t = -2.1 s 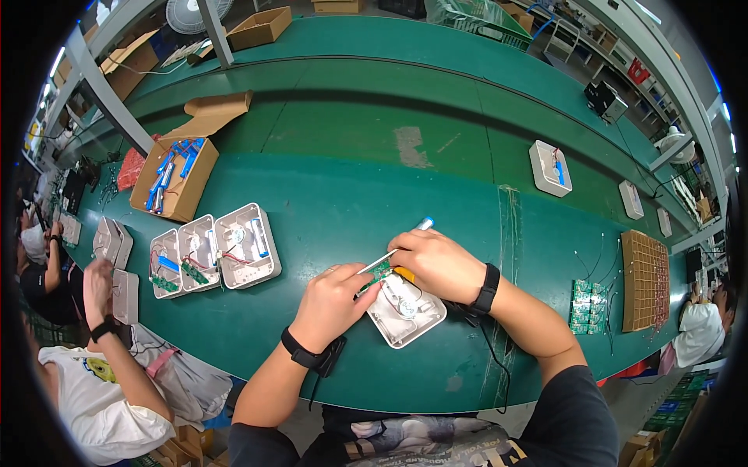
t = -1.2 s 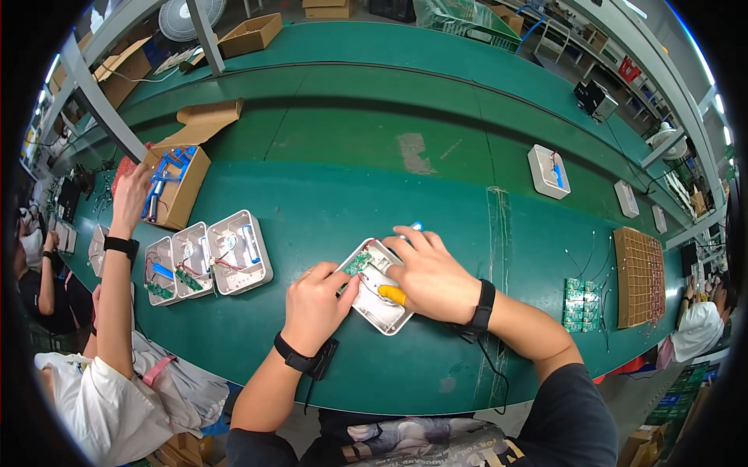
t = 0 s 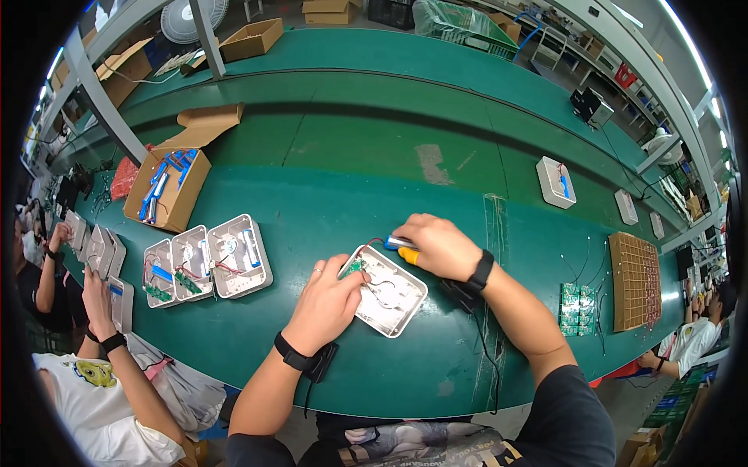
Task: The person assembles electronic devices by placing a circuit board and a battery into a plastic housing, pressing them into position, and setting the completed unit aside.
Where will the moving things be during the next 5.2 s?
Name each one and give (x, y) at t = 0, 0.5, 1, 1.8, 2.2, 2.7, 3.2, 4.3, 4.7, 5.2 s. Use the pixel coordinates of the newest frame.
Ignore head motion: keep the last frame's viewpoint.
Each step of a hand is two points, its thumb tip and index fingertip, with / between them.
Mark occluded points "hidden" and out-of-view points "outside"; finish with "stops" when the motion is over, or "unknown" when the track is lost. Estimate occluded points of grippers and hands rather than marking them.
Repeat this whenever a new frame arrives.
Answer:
white plastic housing: (385, 290) (373, 292) (369, 292) (376, 289) (375, 281) (455, 160) (507, 172) stops
white plastic housing: (240, 256) (240, 256) (240, 256) (233, 242) (270, 242) (363, 256) (359, 268) (358, 287) (357, 286) (369, 288)
blue cylindrical battery: (397, 244) (374, 276) (372, 278) (388, 281) (390, 278) (468, 162) (524, 177) stops
blue cylindrical battery: (251, 248) (251, 248) (251, 248) (273, 239) (285, 235) (381, 276) (367, 284) (370, 302) (368, 302) (409, 224)
green circuit board: hidden hidden hidden hidden hidden (332, 244) (341, 243) (348, 256) (347, 261) (348, 249)
left hand: (354, 287)/(366, 279) (355, 288)/(360, 279) (354, 289)/(361, 279) (267, 252)/(261, 238) (297, 269)/(305, 251) (360, 299)/(372, 289) (329, 263)/(329, 239) (332, 279)/(349, 263) (341, 294)/(354, 290) (334, 266)/(330, 261)
right hand: (405, 252)/(394, 239) (397, 283)/(385, 267) (409, 289)/(390, 267) (419, 318)/(405, 297) (426, 302)/(417, 293) (480, 187)/(474, 179) (373, 303)/(369, 280) (370, 317)/(369, 292) (367, 320)/(364, 296) (402, 239)/(393, 215)

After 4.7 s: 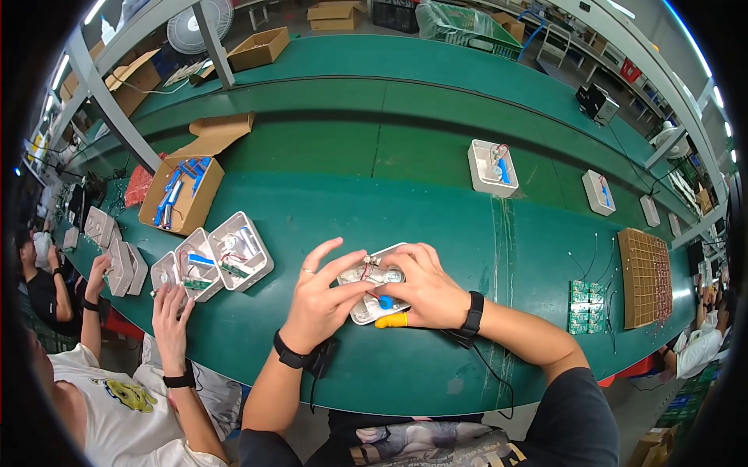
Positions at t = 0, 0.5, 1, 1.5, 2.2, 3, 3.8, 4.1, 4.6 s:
white plastic housing: (374, 286) (385, 289) (379, 299) (364, 288) (357, 291) (400, 317) stops
blue cylindrical battery: (385, 301) (422, 226) (431, 234) stops
green circuit board: (363, 263) (364, 251) (370, 259) (361, 250) (352, 232) (373, 285) (378, 285) stops
left hand: (359, 294)/(371, 290) (351, 268)/(347, 263) (346, 268)/(345, 270) (348, 292)/(330, 268) (348, 298)/(328, 253) (379, 295)/(372, 263) (377, 296)/(372, 288) stops
right hand: (384, 319)/(381, 296) (416, 240)/(407, 217) (389, 273)/(379, 265) (382, 265)/(382, 258) (381, 256)/(379, 249) (402, 286)/(393, 277) stops

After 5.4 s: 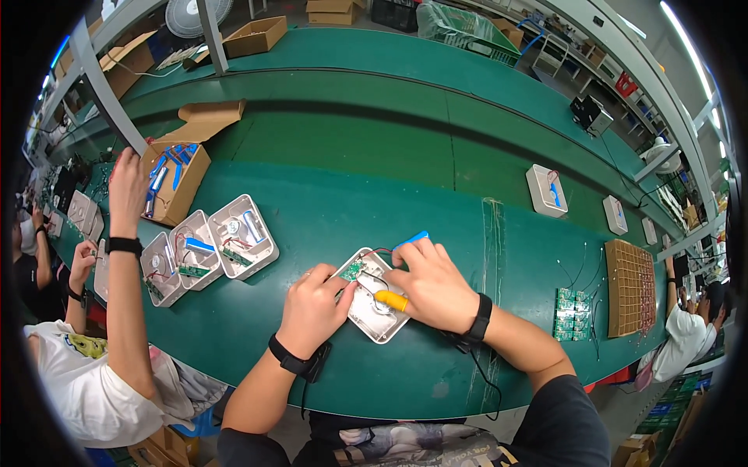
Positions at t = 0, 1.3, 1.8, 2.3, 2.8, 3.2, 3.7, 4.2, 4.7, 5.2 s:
white plastic housing: (376, 298) (378, 296) (377, 296) (379, 297) (381, 301) (382, 300) (381, 301) (383, 301) (379, 298) (402, 267)
blue cylindrical battery: (415, 239) (405, 255) (409, 279) (395, 288) (393, 290) (400, 290) (398, 297) (394, 288) (397, 286) (420, 261)
green circuit board: (353, 271) (354, 269) (353, 271) (357, 271) (361, 272) (361, 272) (360, 273) (359, 272) (351, 272) (382, 238)
left hand: (351, 286)/(346, 285) (354, 284)/(347, 284) (353, 284)/(346, 285) (356, 285)/(348, 285) (358, 287)/(351, 287) (358, 287)/(350, 287) (359, 287)/(350, 288) (357, 285)/(349, 285) (289, 245)/(274, 222) (341, 271)/(335, 243)
right hand: (395, 301)/(391, 286) (409, 263)/(398, 245) (400, 260)/(398, 253) (388, 268)/(386, 260) (393, 274)/(386, 263) (397, 269)/(387, 259) (392, 276)/(382, 259) (396, 279)/(375, 252) (407, 322)/(413, 318) (413, 304)/(415, 302)

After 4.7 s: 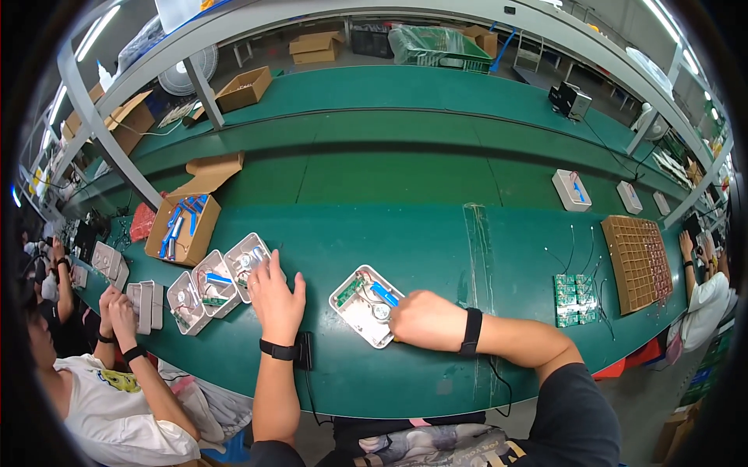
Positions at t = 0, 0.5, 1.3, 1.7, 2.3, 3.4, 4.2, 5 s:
white plastic housing: (368, 306) (385, 277) (353, 290) (355, 291) (359, 294) (444, 174) stops
white plastic housing: (248, 262) (265, 269) (265, 269) (265, 269) (265, 269) (339, 272) (362, 307) (366, 317)
blue cylindrical battery: (385, 294) (402, 270) (364, 278) (366, 279) (370, 282) (456, 174) stops
blue cylindrical battery: (257, 254) (257, 254) (257, 254) (257, 254) (257, 254) (339, 269) (377, 319) (380, 263)
green circuit board: (349, 291) (373, 257) (334, 270) (332, 268) (340, 271) hidden hidden hidden
green circuit board: (249, 282) (249, 282) (249, 282) (249, 282) (249, 282) (317, 292) (326, 296) (347, 296)
left hand: (294, 274)/(279, 255) (340, 290)/(331, 266) (331, 286)/(329, 280) (330, 285)/(329, 275) (336, 287)/(336, 277) (360, 312)/(371, 297) (347, 300)/(338, 282) (349, 298)/(349, 300)
right hand: (406, 329)/(411, 325) (409, 312)/(411, 311) (395, 269)/(383, 258) (386, 294)/(366, 283) (393, 300)/(376, 294) (466, 183)/(463, 172) (389, 325)/(373, 314) (384, 283)/(364, 273)

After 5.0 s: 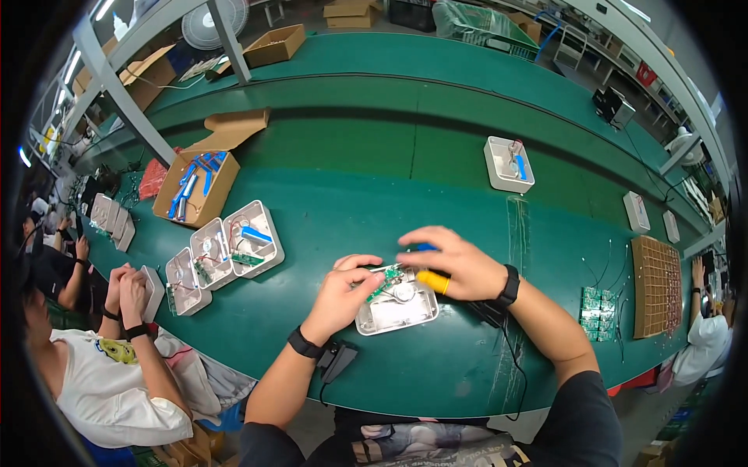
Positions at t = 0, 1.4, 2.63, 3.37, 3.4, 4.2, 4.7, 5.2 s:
white plastic housing: (397, 302) (414, 321) (419, 323) (388, 267) (389, 266) (400, 276) (396, 267) (405, 280)
blue cylindrical battery: (424, 248) (439, 244) (439, 244) (383, 227) (381, 225) (359, 228) (344, 230) (359, 236)
green circuit board: (385, 281) (392, 288) (401, 286) (358, 245) (359, 245) (369, 248) (363, 246) (371, 260)
left hand: (382, 281)/(381, 282) (389, 298)/(387, 281) (391, 300)/(389, 294) (348, 264)/(348, 260) (349, 263)/(349, 259) (356, 269)/(357, 263) (354, 270)/(353, 263) (369, 280)/(368, 275)
right hand: (424, 269)/(404, 256) (423, 294)/(417, 283) (427, 291)/(421, 284) (414, 264)/(401, 254) (413, 266)/(399, 257) (411, 283)/(405, 274) (423, 267)/(426, 248) (404, 292)/(401, 265)

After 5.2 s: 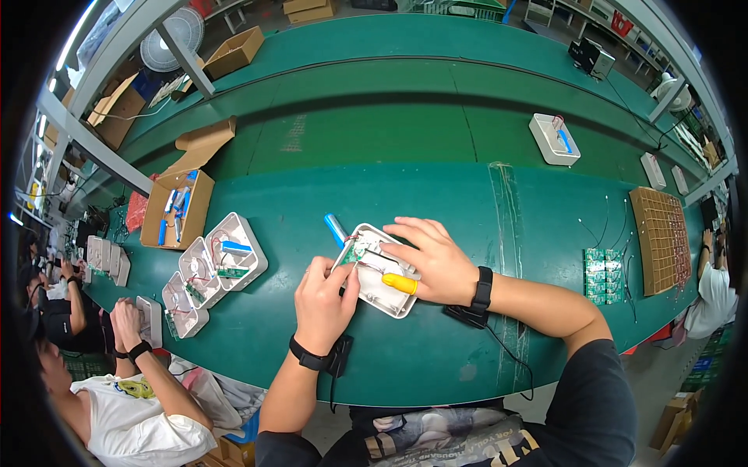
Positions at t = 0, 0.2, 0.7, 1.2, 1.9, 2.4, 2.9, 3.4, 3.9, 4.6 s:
white plastic housing: (382, 272) (380, 275) (400, 332) (381, 330) (362, 327) (331, 348) (281, 331) (439, 145) (409, 177) (409, 177)
white plastic housing: (236, 251) (236, 251) (236, 251) (236, 251) (236, 251) (236, 251) (236, 250) (320, 278) (336, 317) (323, 323)
blue cylindrical battery: (337, 230) (337, 230) (399, 278) (405, 272) (405, 305) (378, 325) (322, 310) (464, 146) (437, 170) (437, 170)
blue cylindrical battery: (236, 246) (236, 246) (236, 246) (236, 246) (236, 246) (236, 246) (235, 249) (326, 293) (322, 333) (317, 340)
green circuit board: (353, 253) (358, 253) (394, 302) (376, 271) (385, 266) (371, 269) (331, 249) hidden hidden hidden
green circuit board: (231, 273) (231, 273) (231, 273) (231, 273) (231, 273) (231, 273) (260, 281) (291, 290) (306, 299) (307, 308)
left hand: (354, 274)/(351, 269) (354, 275)/(351, 272) (374, 315)/(378, 306) unknown
right hand: (390, 281)/(383, 254) (394, 284)/(387, 263) (410, 269)/(396, 264) (397, 262)/(390, 255) (408, 278)/(400, 256) (396, 283)/(390, 259) (382, 319)/(384, 315) (469, 183)/(465, 159) (352, 318)/(334, 294) (346, 329)/(327, 318)

